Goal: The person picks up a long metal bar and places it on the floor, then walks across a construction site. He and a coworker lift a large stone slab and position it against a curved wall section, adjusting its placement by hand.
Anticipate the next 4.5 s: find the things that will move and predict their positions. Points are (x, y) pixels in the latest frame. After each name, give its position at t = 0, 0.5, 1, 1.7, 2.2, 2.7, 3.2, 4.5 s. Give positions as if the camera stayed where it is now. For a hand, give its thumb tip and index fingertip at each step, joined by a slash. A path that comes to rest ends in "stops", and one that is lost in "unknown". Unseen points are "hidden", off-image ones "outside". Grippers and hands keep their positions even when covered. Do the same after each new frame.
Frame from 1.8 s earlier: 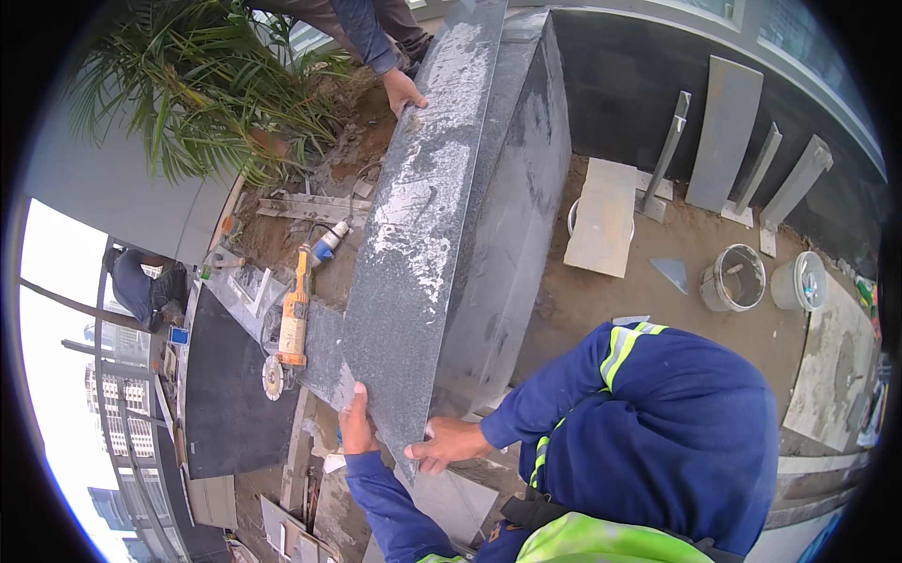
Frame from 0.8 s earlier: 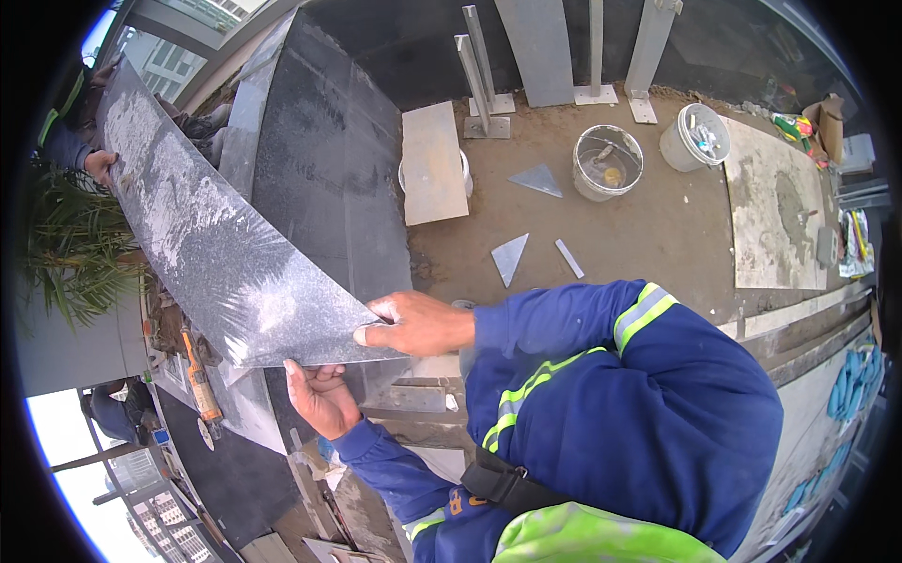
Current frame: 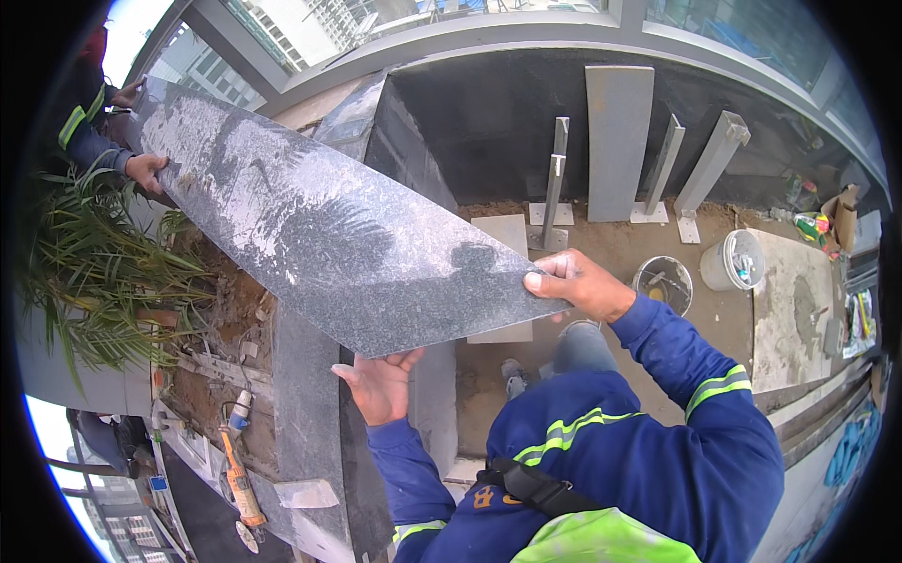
long mitred granite slab: (317, 225) (315, 143) (303, 126) (288, 121) (283, 116) (286, 118) stops
left hand: (335, 370)/(370, 320) (296, 213)/(310, 204) (300, 165)/(312, 162) (277, 139)/(285, 137) (279, 126)/(287, 127) (292, 124)/(301, 126) (297, 126)/(307, 128) (298, 125)/(310, 129)
right hand: (527, 279)/(521, 298) (454, 160)/(463, 183) (424, 122)/(432, 139) (374, 133)/(379, 126) (353, 125)/(358, 124) stops

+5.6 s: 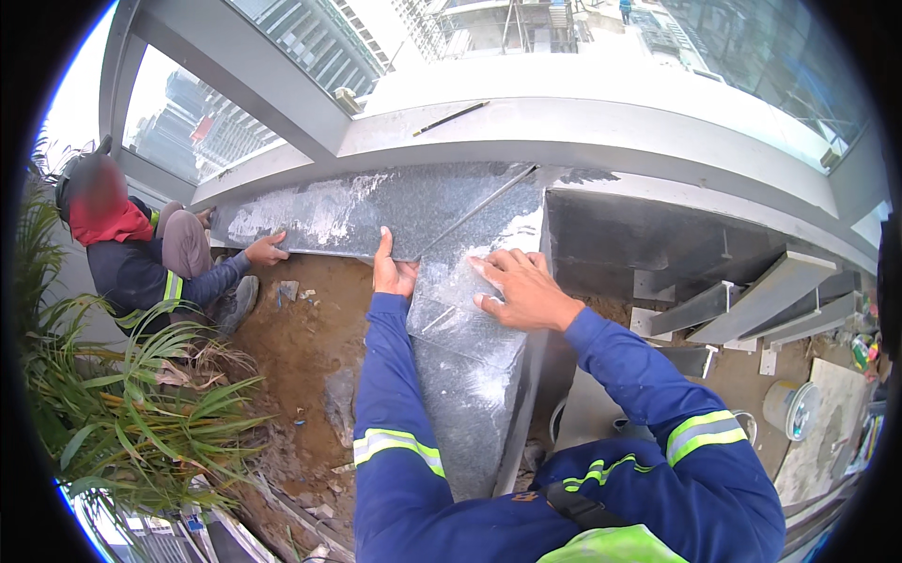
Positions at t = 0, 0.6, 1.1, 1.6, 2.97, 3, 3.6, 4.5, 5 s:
left hand: (385, 228)/(400, 223) (387, 231)/(403, 226) (397, 233)/(404, 230) (397, 235)/(404, 232) (396, 243)/(399, 238) (396, 242)/(399, 238) (399, 234)/(406, 231) stops
right hand: (477, 303)/(471, 261) (490, 289)/(489, 279) (490, 286)/(488, 277) (490, 288)/(490, 278) (487, 291)/(487, 281) (487, 291)/(487, 280) (492, 286)/(490, 275) (481, 293)/(487, 275) (463, 334)/(450, 288)

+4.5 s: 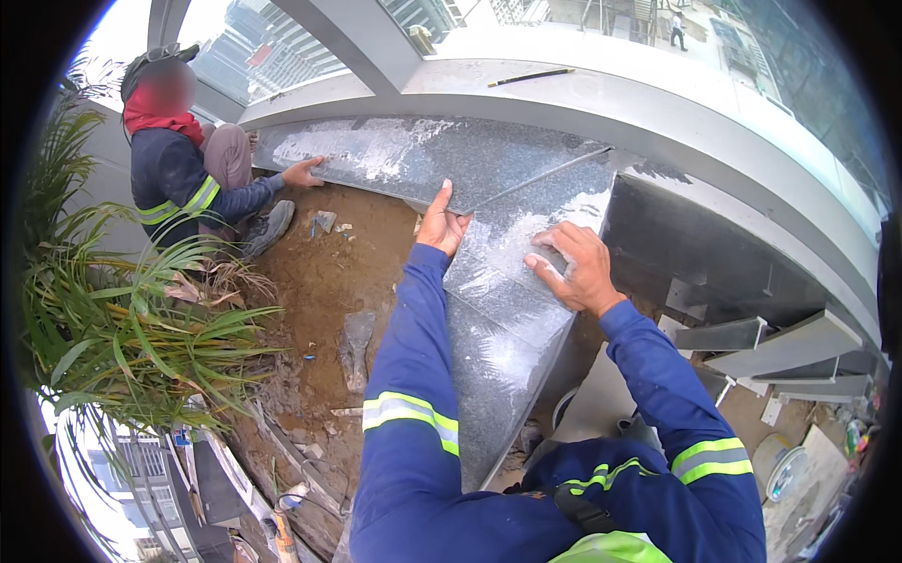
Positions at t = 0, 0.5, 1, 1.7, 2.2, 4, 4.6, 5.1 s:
long mitred granite slab: (416, 158) (405, 159) (401, 158) (397, 166) (372, 175) (418, 191) (398, 165) (403, 160)
short mitred granite piece: (519, 251) (524, 229) (544, 227) stops
left hand: (448, 181)/(459, 180) (451, 177)/(469, 183) (448, 176)/(466, 176) (447, 174)/(468, 172) (437, 169)/(468, 161) unknown
right hand: (531, 263)/(541, 245) (504, 301)/(501, 250) (441, 213)/(440, 150) (504, 237)/(505, 198) (471, 206)/(458, 167) (469, 175)/(465, 154) (459, 191)/(451, 176) (456, 194)/(448, 181)

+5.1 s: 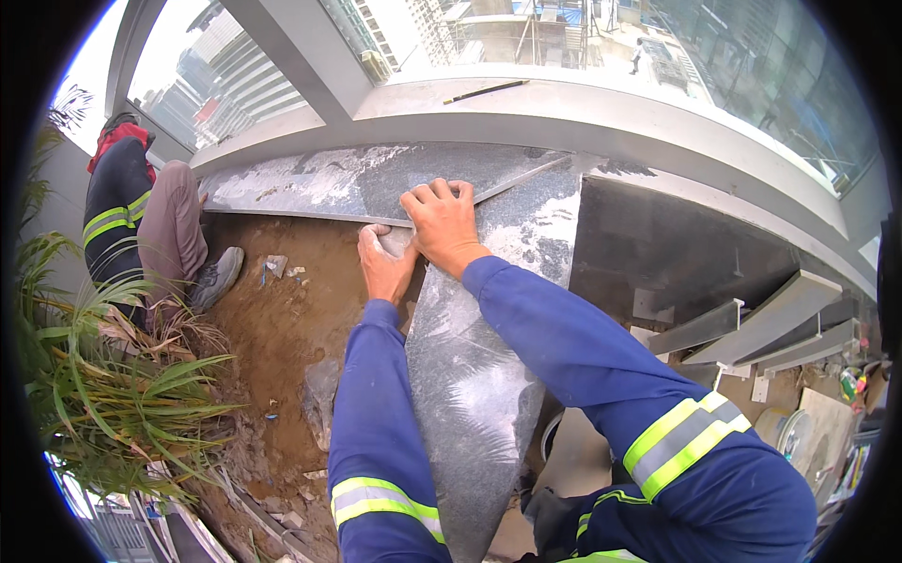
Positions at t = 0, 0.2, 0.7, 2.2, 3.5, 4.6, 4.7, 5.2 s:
pale rectangular stone block: (396, 239) (395, 240) (391, 239) (390, 241) (427, 271) hidden hidden hidden
small thin stone strip: hidden hidden hidden hidden (702, 416) (679, 312) (644, 305) (439, 242)
left hand: (409, 237)/(381, 231) (391, 243)/(397, 242) (384, 241)/(390, 238) (396, 229)/(402, 223) (514, 515)/(470, 486) (536, 431)/(485, 425) stops
right hand: (417, 218)/(407, 204) (422, 218)/(409, 207) (413, 223)/(406, 214) (410, 232)/(402, 218) (695, 420)/(699, 415) (674, 322)/(658, 307) (647, 312)/(624, 296) (453, 245)/(452, 245)

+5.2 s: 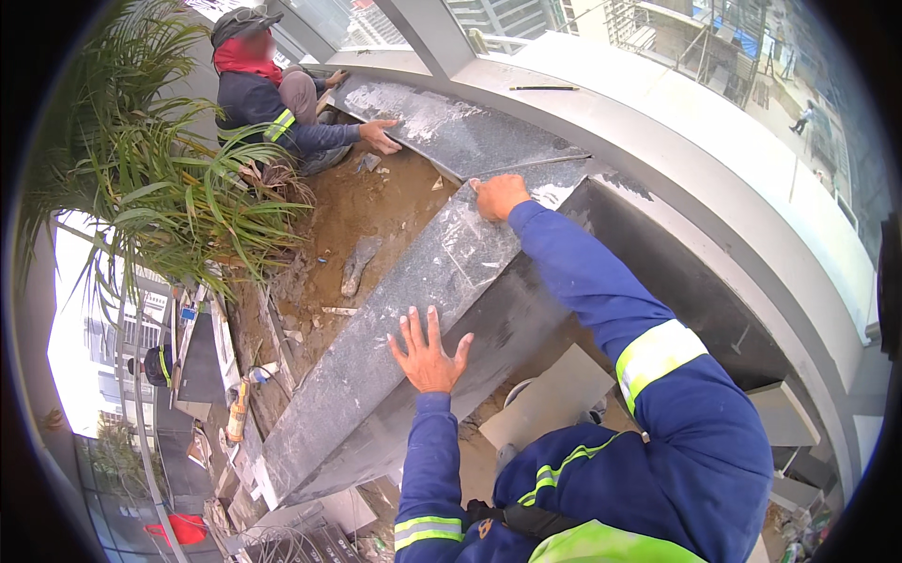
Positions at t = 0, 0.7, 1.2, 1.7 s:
small thin stone strip: (474, 186) (616, 374) (597, 353) (594, 370)
right hand: (480, 191)/(485, 192) (613, 375)/(614, 365) (596, 366)/(598, 347) (590, 380)/(591, 362)

